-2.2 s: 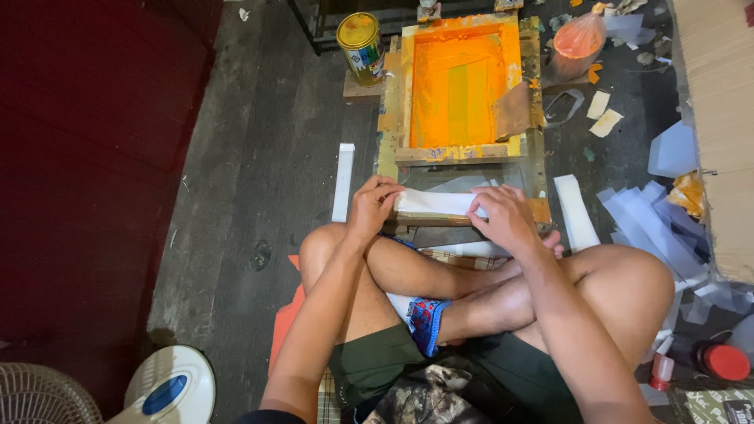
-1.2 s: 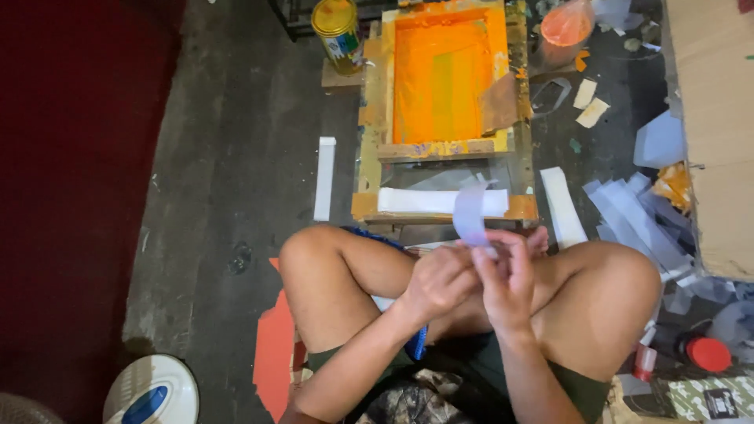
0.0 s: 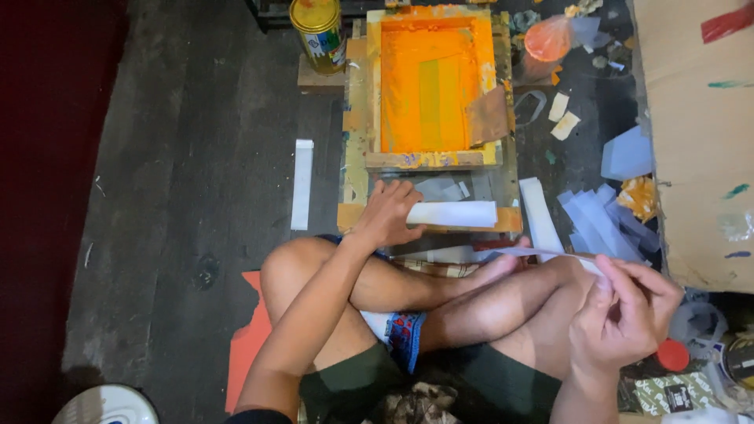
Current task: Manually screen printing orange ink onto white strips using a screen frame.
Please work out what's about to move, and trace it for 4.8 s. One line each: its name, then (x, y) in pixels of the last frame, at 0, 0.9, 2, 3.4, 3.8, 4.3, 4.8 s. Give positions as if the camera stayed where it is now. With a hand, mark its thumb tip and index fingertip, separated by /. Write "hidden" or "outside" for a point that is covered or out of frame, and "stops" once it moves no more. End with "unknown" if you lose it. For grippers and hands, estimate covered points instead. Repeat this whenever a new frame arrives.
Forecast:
thin translucent white strip: (544, 253) (454, 170) (428, 167) (425, 168) (426, 168) (427, 169) hidden
left hand: (420, 223)/(419, 199) (388, 165)/(387, 144) (390, 151)/(387, 134) (389, 161)/(385, 145) stops
right hand: (602, 272)/(603, 256) (484, 233)/(491, 231) (437, 176)/(436, 178) (430, 169)/(429, 175) (431, 170)/(426, 172) (429, 196)/(422, 175) (429, 192)/(423, 173)

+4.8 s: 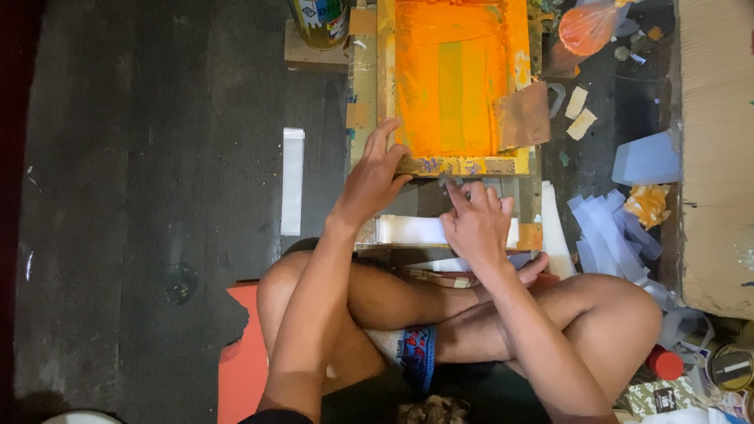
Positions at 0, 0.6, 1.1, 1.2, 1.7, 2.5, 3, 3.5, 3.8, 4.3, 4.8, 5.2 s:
flat brown squeegee: (522, 117) (522, 117) (502, 105) (489, 103) (458, 45) (455, 117) (455, 160) (456, 162) (463, 165) (461, 163) (463, 154) (462, 141)
left hand: (409, 174)/(406, 156) (400, 182)/(399, 157) (412, 121)/(403, 81) (424, 118)/(420, 69) (427, 48)/(427, 43) (424, 111)/(421, 112) (435, 150)/(428, 151) (436, 154)/(434, 146) (440, 162)/(440, 146) (439, 158)/(442, 143) (441, 160)/(447, 141) (427, 144)/(437, 129)
right hand: (453, 207)/(447, 185) (525, 165)/(529, 141) (496, 140)/(498, 104) (478, 132)/(482, 136) (458, 53)/(453, 44) (465, 129)/(445, 118) (448, 165)/(454, 156) (450, 161)/(439, 143) (456, 165)/(445, 146) (451, 166)/(442, 143) (453, 161)/(442, 138) (472, 150)/(444, 130)

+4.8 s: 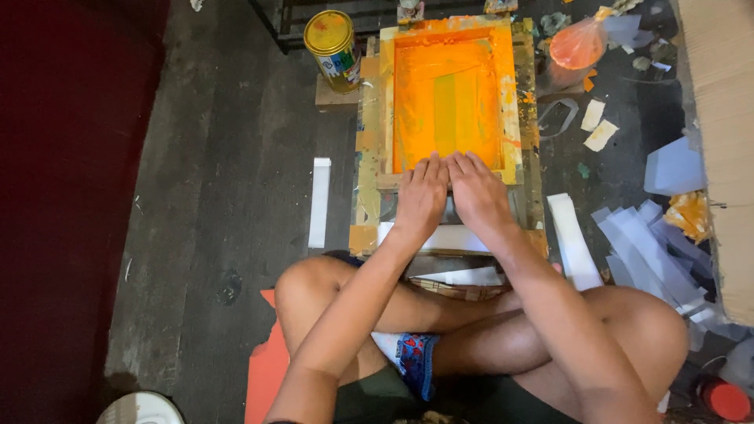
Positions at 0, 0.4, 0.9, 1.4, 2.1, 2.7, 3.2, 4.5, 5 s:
flat brown squeegee: (448, 167) (450, 162) (434, 92) (439, 119) (448, 174) (449, 174) (445, 178) (443, 185) (439, 138)
left hand: (439, 177)/(444, 160) (432, 164)/(442, 151) (425, 91)/(425, 69) (424, 120)/(427, 116) (437, 185)/(437, 173) (439, 188)/(444, 164) (441, 190)/(444, 165) (435, 191)/(440, 178) (429, 137)/(434, 123)
right hand: (457, 179)/(447, 159) (474, 167)/(450, 152) (441, 90)/(435, 71) (457, 128)/(442, 118) (461, 192)/(450, 174) (457, 192)/(450, 169) (457, 189)/(448, 173) (455, 191)/(441, 175) (460, 148)/(437, 120)

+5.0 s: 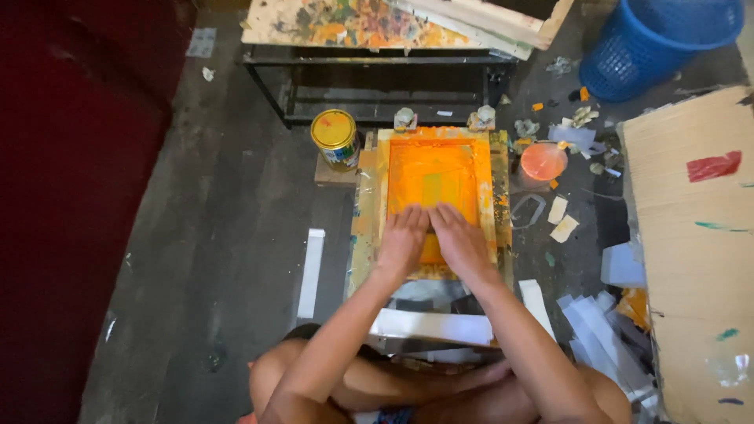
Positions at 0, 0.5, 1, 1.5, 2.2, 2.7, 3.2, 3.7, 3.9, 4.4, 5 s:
flat brown squeegee: (430, 225) (424, 182) (430, 239) (439, 267) (437, 263) (436, 262) (437, 265) (434, 264) (433, 267) (431, 199) (428, 215)
left hand: (420, 225)/(425, 212) (416, 174)/(420, 164) (422, 239)/(424, 235) (428, 272)/(430, 261) (436, 279)/(435, 251) (435, 275)/(436, 250) (430, 274)/(436, 252) (427, 266)/(433, 254) (422, 269)/(429, 261) (422, 189)/(428, 173) (421, 205)/(428, 195)
right hand: (449, 234)/(429, 207) (438, 187)/(425, 166) (449, 256)/(433, 229) (451, 280)/(438, 254) (454, 284)/(442, 255) (448, 278)/(440, 253) (449, 276)/(438, 255) (448, 277)/(437, 256) (449, 278)/(436, 264) (447, 205)/(433, 175) (445, 231)/(429, 194)

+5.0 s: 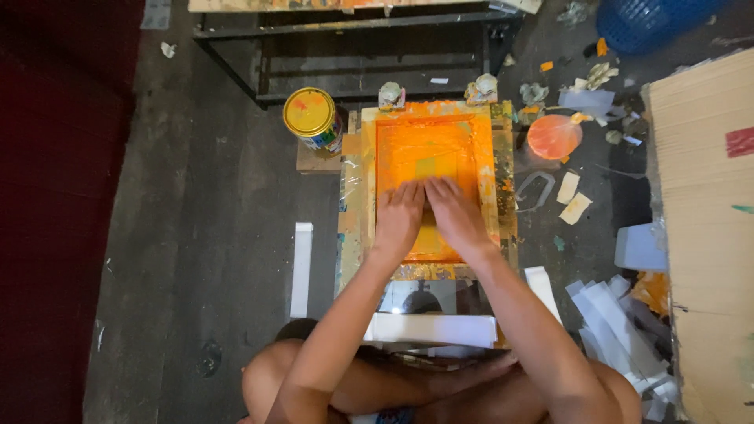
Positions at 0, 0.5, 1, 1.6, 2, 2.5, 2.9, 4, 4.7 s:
flat brown squeegee: (425, 206) (437, 261) (439, 269) (438, 269) (433, 267) (434, 274) (436, 260) (431, 238) (438, 283)
left hand: (416, 197)/(424, 185) (423, 264)/(432, 260) (435, 284)/(436, 256) (432, 286)/(434, 256) (430, 285)/(433, 256) (429, 289)/(433, 263) (426, 262)/(434, 252) (423, 233)/(430, 226) (432, 296)/(442, 277)
right hand: (445, 220)/(425, 180) (455, 266)/(433, 245) (450, 278)/(442, 251) (451, 280)/(439, 254) (447, 276)/(438, 252) (447, 282)/(435, 258) (450, 264)/(432, 245) (449, 248)/(430, 220) (444, 285)/(438, 269)

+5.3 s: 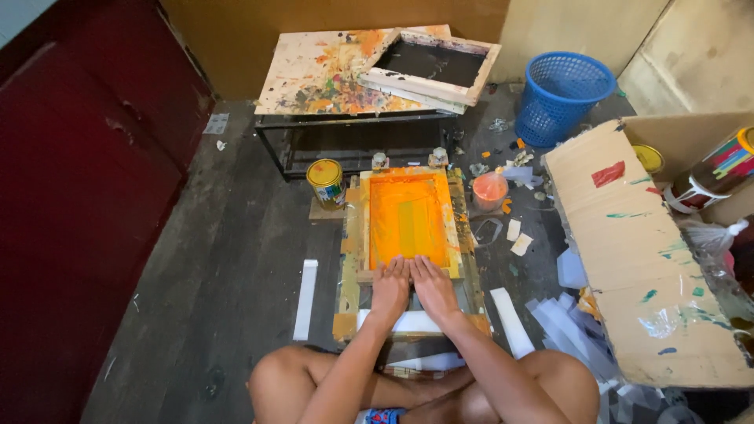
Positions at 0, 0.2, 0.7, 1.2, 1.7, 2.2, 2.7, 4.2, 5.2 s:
flat brown squeegee: (409, 269) (408, 266) (408, 263) (404, 226) (397, 201) (401, 228) (406, 262) (405, 260) (403, 234)
left hand: (405, 278)/(408, 260) (404, 277)/(407, 258) (403, 269)/(412, 252) (398, 223)/(407, 210) (393, 193)/(400, 179) (397, 224)/(406, 212) (399, 273)/(409, 253) (403, 276)/(413, 258) (398, 231)/(405, 219)
right hand: (419, 274)/(411, 260) (419, 272)/(409, 258) (413, 271)/(406, 261) (403, 225)/(403, 216) (396, 200)/(393, 190) (401, 227)/(395, 224) (410, 265)/(407, 263) (408, 275)/(403, 263) (406, 247)/(401, 237)

